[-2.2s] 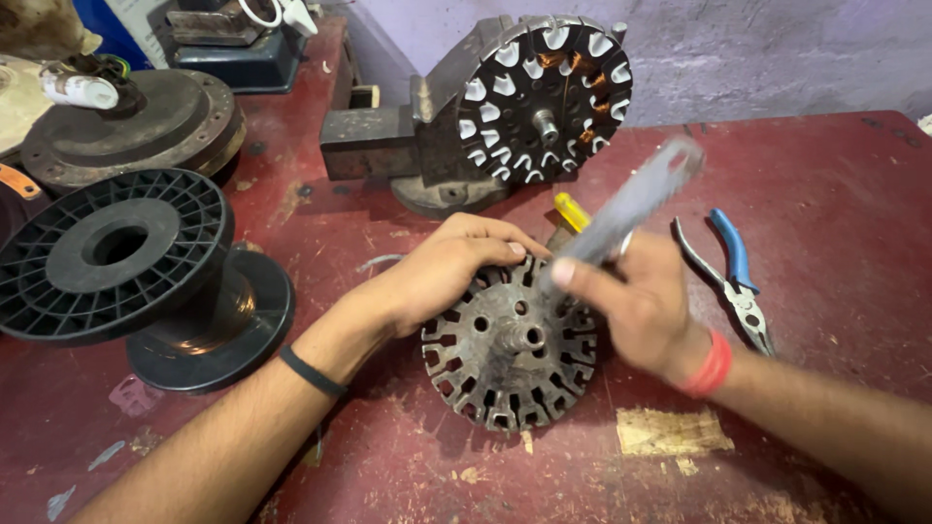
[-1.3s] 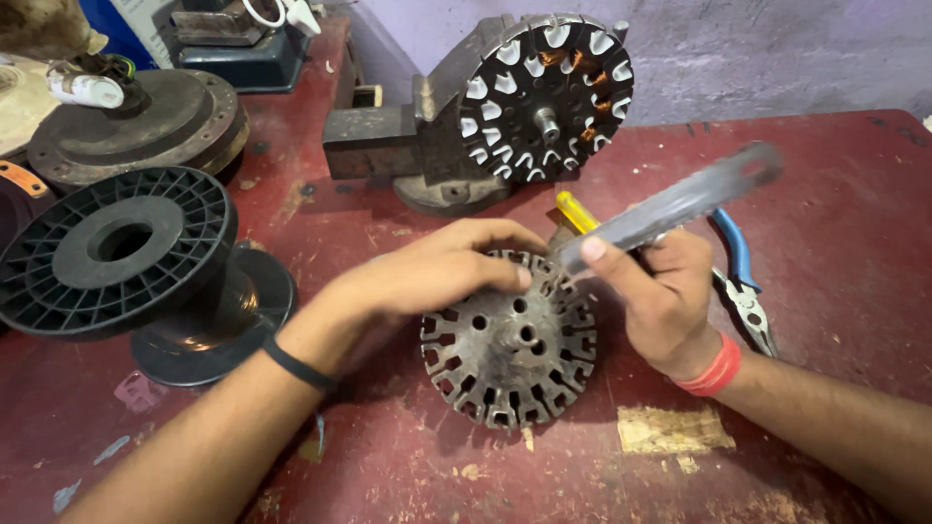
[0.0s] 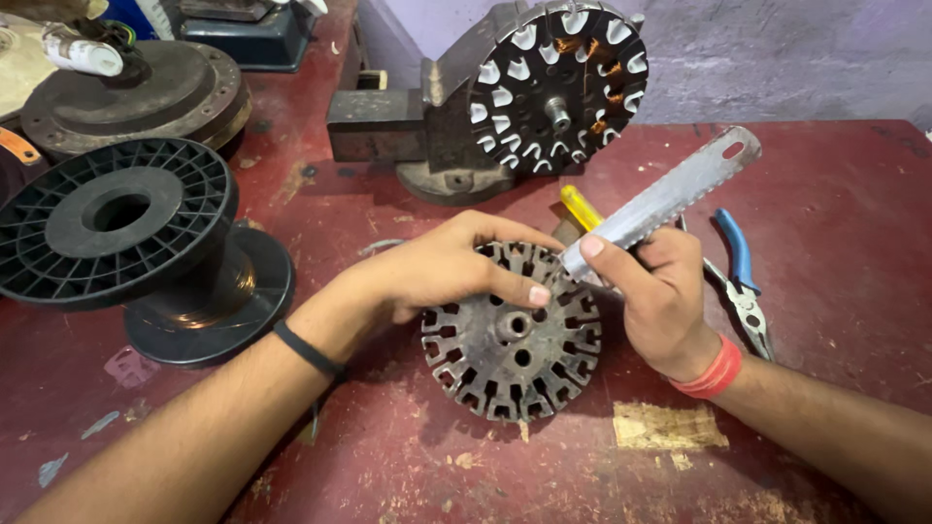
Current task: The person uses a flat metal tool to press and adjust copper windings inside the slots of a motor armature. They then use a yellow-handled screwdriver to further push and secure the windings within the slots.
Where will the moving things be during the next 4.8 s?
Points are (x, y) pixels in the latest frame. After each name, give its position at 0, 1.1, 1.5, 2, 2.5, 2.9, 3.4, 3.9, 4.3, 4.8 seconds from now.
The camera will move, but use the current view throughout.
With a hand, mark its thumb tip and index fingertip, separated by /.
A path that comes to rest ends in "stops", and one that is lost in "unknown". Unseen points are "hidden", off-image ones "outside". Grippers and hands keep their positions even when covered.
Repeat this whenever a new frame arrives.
flat metal hacksaw blade: (660, 202) (606, 197) (610, 185) (612, 183) (618, 183) (627, 184) (619, 191) (599, 179) stops
left hand: (543, 304)/(565, 262) (524, 282)/(535, 271) (533, 277)/(532, 289) (534, 277)/(530, 289) (532, 281)/(529, 290) (537, 287)/(535, 288) (530, 293)/(549, 262) (528, 306)/(548, 266) stops
right hand: (594, 244)/(579, 259) (569, 258)/(555, 254) (563, 249)/(555, 264) (564, 252)/(550, 263) (562, 254)/(548, 266) (566, 260)/(552, 261) (570, 265)/(558, 261) (558, 257)/(552, 255) (558, 251)/(558, 253) (565, 253)/(561, 254)

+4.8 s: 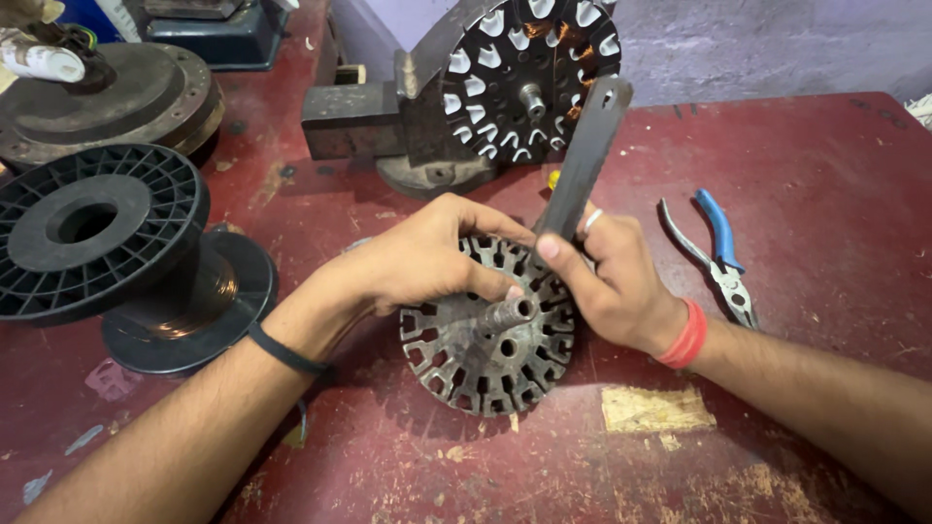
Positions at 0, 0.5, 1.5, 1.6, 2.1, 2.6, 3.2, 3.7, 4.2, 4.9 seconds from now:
flat metal hacksaw blade: (581, 164) (580, 167) (586, 178) (581, 164) (582, 180) (583, 172) (582, 178) (573, 184) (579, 181) (593, 178)
right hand: (546, 240)/(543, 241) (545, 240)/(542, 241) (545, 244)/(537, 239) (545, 244)/(542, 241) (542, 247)/(539, 243) (542, 246)/(538, 244) (541, 249)/(538, 245) (549, 261)/(543, 252) (545, 252)/(539, 250) (542, 256)/(539, 260)

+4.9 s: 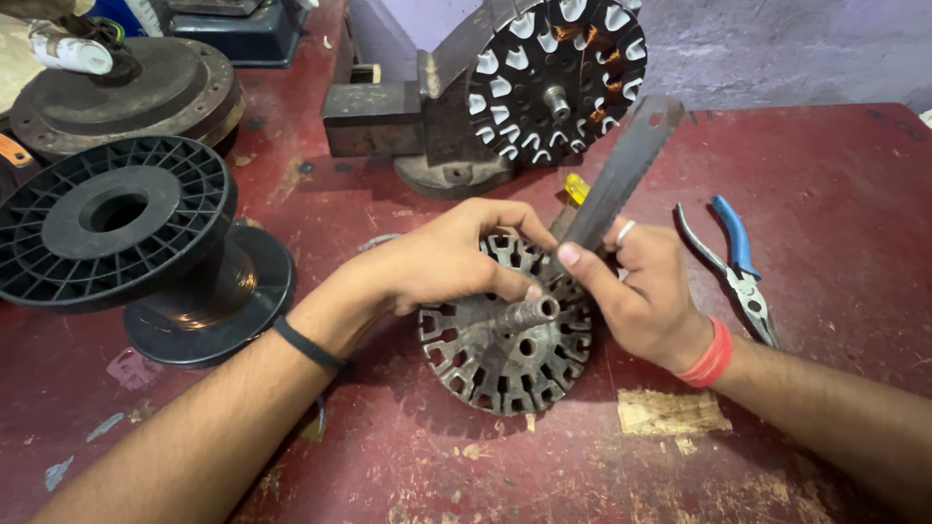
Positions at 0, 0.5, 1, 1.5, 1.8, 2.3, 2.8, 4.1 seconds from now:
flat metal hacksaw blade: (616, 182) (614, 182) (611, 181) (609, 181) (598, 206) (595, 213) (607, 194) (609, 188)
right hand: (562, 258)/(558, 261) (565, 258)/(565, 267) (563, 261)/(559, 262) (562, 259)/(564, 273) (559, 264)/(564, 271) (560, 268)/(570, 285) (561, 262)/(562, 270) (557, 267)/(561, 273)

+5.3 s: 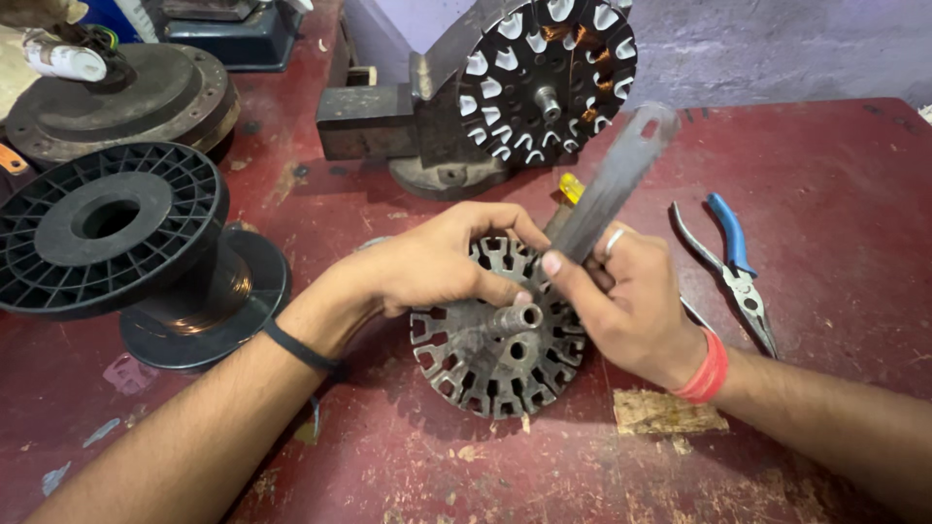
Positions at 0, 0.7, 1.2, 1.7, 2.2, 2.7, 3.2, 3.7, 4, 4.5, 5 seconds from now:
flat metal hacksaw blade: (607, 189) (624, 189) (617, 191) (624, 190) (632, 199) (636, 207) (644, 219) (642, 210) (665, 194) (631, 186) (585, 181)
left hand: (520, 307)/(546, 261) (525, 306)/(546, 260) (525, 305)/(543, 259) (522, 307)/(556, 258) (523, 304)/(553, 261) (525, 304)/(552, 261) (525, 306)/(552, 260) (527, 307)/(552, 257) (532, 303)/(543, 257) stops
right hand: (550, 264)/(556, 272) (557, 261)/(562, 271) (552, 271)/(560, 283) (577, 256)/(571, 255) (566, 263)/(566, 272) (562, 266)/(559, 272) (571, 267)/(566, 273) (567, 269)/(564, 261) (585, 239)/(580, 232) (585, 253)/(579, 240) (564, 265)/(550, 245)

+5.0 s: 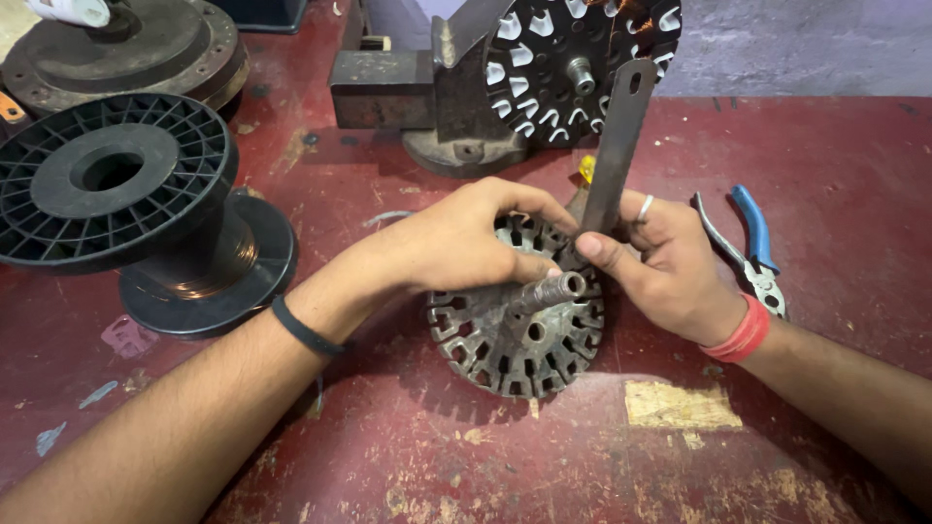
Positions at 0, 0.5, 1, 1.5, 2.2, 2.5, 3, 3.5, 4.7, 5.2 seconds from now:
flat metal hacksaw blade: (613, 157) (613, 165) (598, 181) (603, 160) (601, 166) (597, 164) (619, 181) (686, 153) (646, 173) (660, 177)
left hand: (550, 279)/(570, 232) (549, 278)/(567, 235) (553, 282)/(555, 238) (556, 283)/(560, 241) (557, 282)/(560, 238) (555, 281)/(558, 238) (553, 280)/(557, 236) (549, 291)/(551, 238) (547, 254)/(562, 237) (546, 251)/(564, 242)
right hand: (585, 245)/(570, 223) (581, 248)/(579, 236) (576, 254)/(582, 244) (573, 243)/(578, 235) (572, 246)/(581, 235) (571, 243)/(578, 232) (581, 253)/(585, 245) (612, 223)/(613, 210) (584, 211)/(581, 224) (585, 221)/(579, 231)

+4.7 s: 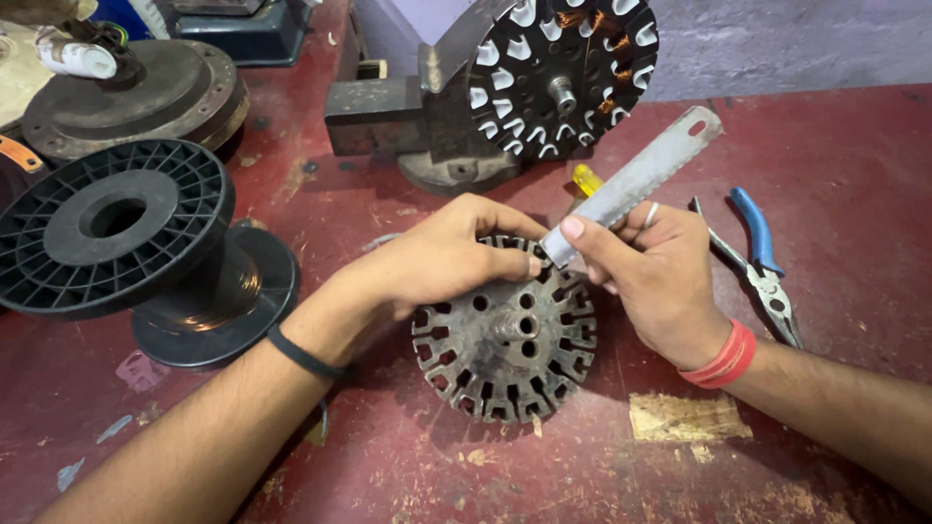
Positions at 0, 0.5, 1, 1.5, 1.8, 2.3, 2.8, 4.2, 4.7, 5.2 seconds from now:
flat metal hacksaw blade: (632, 185) (647, 188) (658, 213) (663, 216) (657, 222) (683, 231) (632, 353) (621, 171) (599, 188) (602, 190)
left hand: (536, 270)/(554, 251) (535, 268)/(555, 257) (537, 264)/(554, 258) (539, 265)/(553, 260) (540, 266)/(557, 258) (527, 258)/(551, 251) (517, 266)/(559, 245) (518, 291)/(558, 245) stops
right hand: (573, 226)/(572, 238) (574, 235)/(570, 245) (565, 248)/(563, 263) (568, 243)/(580, 266) (566, 240)/(564, 256) (573, 239)/(576, 239) (558, 300)/(552, 265) (559, 230)/(558, 236) (552, 235)/(543, 235) (554, 237)/(545, 239)

